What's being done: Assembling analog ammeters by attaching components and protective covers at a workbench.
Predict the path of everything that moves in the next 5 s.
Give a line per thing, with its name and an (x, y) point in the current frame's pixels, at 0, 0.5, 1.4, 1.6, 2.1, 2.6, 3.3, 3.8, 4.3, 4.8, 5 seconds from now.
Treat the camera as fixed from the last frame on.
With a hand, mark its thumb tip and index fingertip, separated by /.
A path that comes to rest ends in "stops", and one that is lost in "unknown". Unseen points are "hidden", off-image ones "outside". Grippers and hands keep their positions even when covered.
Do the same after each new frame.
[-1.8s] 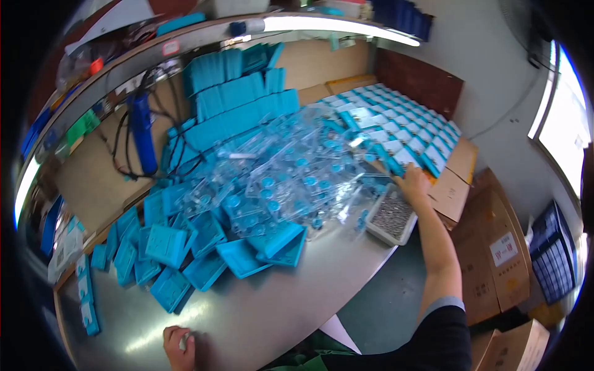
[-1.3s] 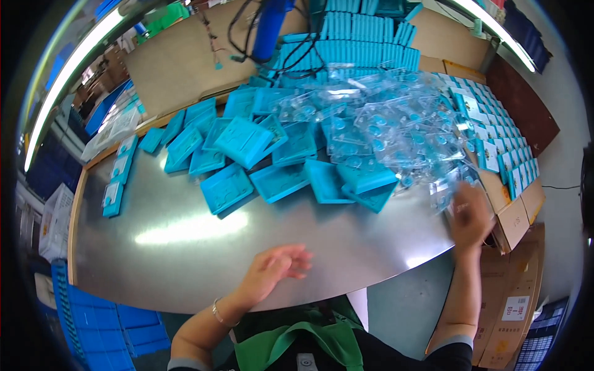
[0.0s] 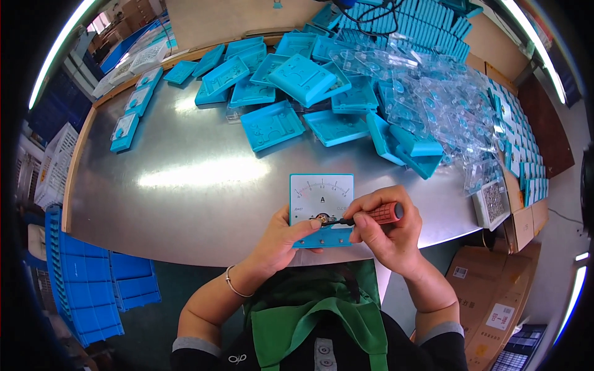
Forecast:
red-handled screwdriver: (373, 216) (407, 228) (451, 225) (449, 235) (379, 229) (379, 231) (355, 206) (351, 208) (351, 224) (350, 227) (348, 230)
teal ammeter with white dial: (321, 211) (330, 219) (324, 210) (297, 213) (290, 202) (291, 201) (315, 221) (316, 222) (313, 218) (311, 222) (309, 224)
clear cover with teal knob: hidden hidden (441, 179) (445, 202) (352, 214) (352, 218) (316, 207) (315, 208) (312, 212) (311, 215) (308, 217)
left hand: (317, 221)/(318, 207) (330, 240)/(329, 217) (321, 227)/(320, 209) (296, 232)/(296, 211) (287, 216)/(287, 201) (288, 215)/(289, 201) (275, 210)/(309, 209) (276, 209)/(313, 211) (307, 233)/(309, 212) (303, 239)/(306, 217) (299, 240)/(307, 218)
right hand: (360, 216)/(371, 203) (397, 228)/(399, 218) (432, 203)/(437, 197) (431, 223)/(438, 220) (364, 239)/(362, 213) (362, 241)/(358, 214) (336, 229)/(329, 194) (334, 231)/(324, 200) (336, 242)/(330, 199) (325, 248)/(329, 194) (322, 249)/(326, 198)

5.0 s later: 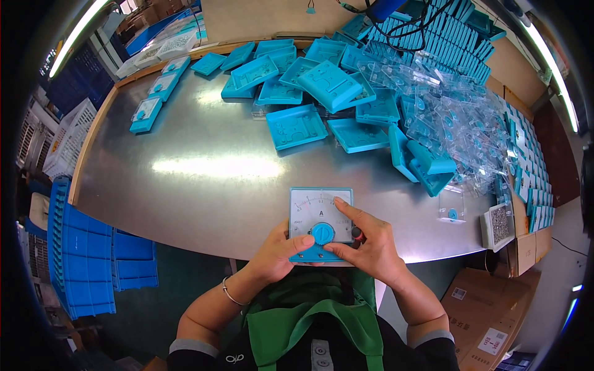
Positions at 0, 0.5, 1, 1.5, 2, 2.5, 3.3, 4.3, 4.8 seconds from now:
red-handled screwdriver: (357, 235) (371, 231) hidden hidden hidden hidden hidden hidden hidden
teal ammeter with white dial: (321, 224) (305, 221) (328, 242) (331, 239) (323, 235) (317, 234) (212, 220) (192, 227) (164, 223)
clear cover with teal knob: (321, 217) (305, 213) (330, 233) (332, 230) (324, 226) (318, 225) (197, 216) hidden hidden
teal plastic back cover: (296, 127) (296, 127) (296, 127) (296, 127) (296, 127) (296, 127) (296, 127) (296, 192) (297, 195)
left hand: (310, 238)/(319, 219) (302, 235)/(311, 217) (313, 247)/(333, 231) (317, 249)/(334, 233) (313, 247)/(329, 228) (307, 245)/(326, 228) (244, 231)/(221, 179) (200, 224)/(218, 177) (178, 221)/(204, 187)
right hand: (330, 250)/(340, 201) (342, 242)/(352, 200) (340, 250)/(333, 238) (334, 252)/(333, 241) (329, 258)/(331, 243) (328, 255)/(327, 242) (271, 231)/(269, 213) (311, 214)/(310, 186) (314, 226)/(294, 188)

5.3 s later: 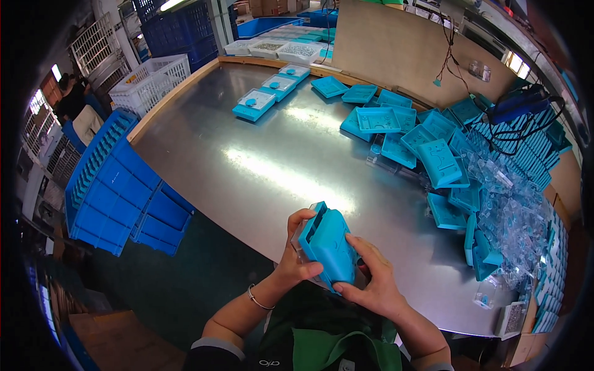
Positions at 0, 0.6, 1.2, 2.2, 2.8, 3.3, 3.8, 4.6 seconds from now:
red-handled screwdriver: (362, 267) (356, 256) (343, 244) hidden hidden hidden (445, 265) (444, 281)
teal ammeter with white dial: (316, 239) (310, 238) (248, 197) (241, 128) stops
teal ammeter with white dial: hidden hidden hidden (547, 289) (541, 281) (456, 256) (404, 262) (409, 278)
clear cover with teal knob: (299, 243) (303, 242) (247, 192) (242, 125) stops
teal plastic back cover: (332, 249) (334, 219) hidden hidden hidden hidden hidden hidden
left hand: (322, 269)/(310, 211) (327, 257)/(313, 203) (273, 209)/(266, 186) (247, 159)/(246, 136) (279, 220)/(283, 196) (407, 247)/(424, 259) (379, 261)/(387, 251) (387, 286)/(392, 270)
right hand: (338, 287)/(351, 237) (338, 265)/(346, 224) (340, 248)/(339, 233) (516, 295)/(518, 294) (535, 288)/(536, 291) (449, 286)/(454, 279) (451, 266)/(454, 250) (439, 282)/(449, 269)

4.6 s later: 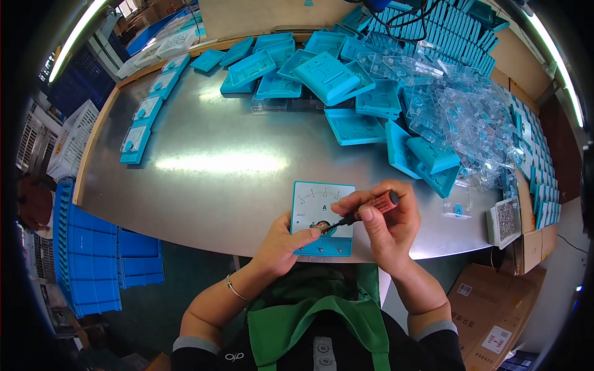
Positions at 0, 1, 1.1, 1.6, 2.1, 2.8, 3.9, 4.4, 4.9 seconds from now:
red-handled screwdriver: (369, 209) (410, 251) (391, 262) (362, 211) (348, 216) (330, 203) (358, 218) hidden hidden
teal ammeter with white dial: (322, 219) (304, 206) (295, 199) (253, 188) (259, 191) (289, 214) (282, 213) (293, 219) (314, 227)
clear cover with teal knob: (457, 200) (425, 222) (389, 224) (326, 200) (327, 200) (299, 200) (298, 207) (308, 211) (323, 217)
left hand: (318, 232)/(320, 212) (290, 224)/(290, 203) (286, 218)/(285, 198) (253, 206)/(256, 193) (255, 206)/(258, 195) (261, 207)/(294, 206) (290, 233)/(296, 211) (284, 236)/(298, 215) (298, 242)/(315, 224)
right hand: (362, 212)/(371, 191) (413, 245)/(413, 243) (384, 248)/(385, 244) (347, 221)/(347, 192) (336, 222)/(330, 194) (312, 227)/(304, 189) (325, 232)/(327, 193) (317, 238)/(312, 232) (324, 242)/(319, 237)

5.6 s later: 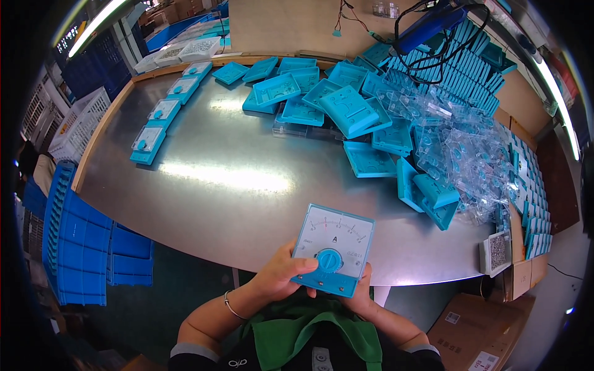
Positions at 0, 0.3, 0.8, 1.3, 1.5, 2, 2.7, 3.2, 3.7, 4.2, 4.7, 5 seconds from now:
red-handled screwdriver: hidden hidden hidden hidden (381, 221) hidden hidden (317, 261) hidden hidden hidden hidden
teal ammeter with white dial: (332, 250) (329, 249) (334, 223) (294, 236) (271, 236) (263, 234) (295, 235) (273, 233) (137, 201) (136, 170) (135, 178) (135, 178)
clear cover with teal knob: (334, 242) (331, 240) (326, 221) (276, 230) (251, 233) (241, 232) (284, 236) (261, 236) (137, 196) (135, 168) (134, 174) (134, 174)
teal plastic back cover: (370, 160) (370, 160) (370, 160) (352, 165) (333, 205) (342, 229) (317, 231) (293, 233) hidden hidden hidden hidden
left hand: (315, 263)/(326, 245) (311, 261)/(324, 244) (326, 249)/(295, 193) (298, 249)/(277, 191) (270, 250)/(258, 194) (264, 256)/(254, 194) (312, 273)/(291, 203) (296, 273)/(271, 198) (152, 209)/(133, 189) (140, 178)/(127, 158) (224, 214)/(219, 191) (235, 219)/(232, 201)
right hand: (328, 272)/(326, 262) (328, 271)/(325, 261) (340, 257)/(351, 248) (348, 190)/(352, 181) (361, 203)/(359, 207) (344, 256)/(350, 224) unknown

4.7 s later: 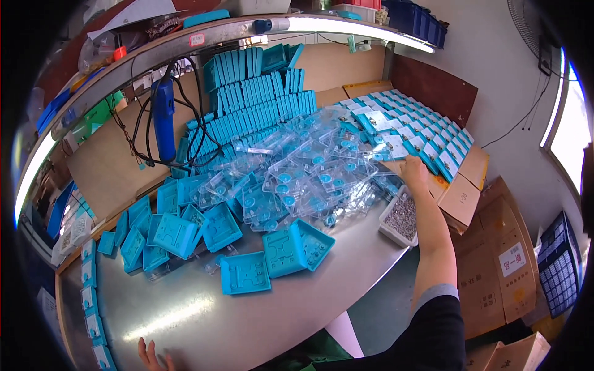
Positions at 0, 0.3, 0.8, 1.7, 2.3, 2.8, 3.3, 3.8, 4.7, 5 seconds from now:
red-handled screwdriver: hidden hidden hidden (306, 259) (215, 331) (235, 329) (221, 314) (228, 321) (241, 279) (213, 301)
teal ammeter with white dial: (394, 147) (393, 144) (388, 139) (237, 278) (208, 338) (217, 338) (225, 342) (217, 345) (192, 340) (203, 349)
clear cover with teal knob: (216, 263) (216, 263) (216, 263) (216, 263) (216, 263) (216, 263) (216, 263) (216, 263) (214, 259) (196, 282)
left hand: (166, 356)/(151, 343) (174, 356)/(163, 345) (183, 350)/(174, 336) (198, 328)/(224, 314) (214, 345)/(216, 330) (226, 346)/(223, 331) (234, 351)/(232, 338) (229, 353)/(228, 338) (196, 346)/(194, 337) (211, 355)/(211, 343)
right hand: (401, 165)/(403, 163) (375, 157)/(387, 152) (405, 141)/(404, 139) (289, 272)/(273, 266) (210, 327)/(216, 318) (227, 335)/(231, 318) (213, 312)/(219, 305) (226, 338)/(216, 317) (221, 284)/(223, 279) (206, 311)/(203, 301)

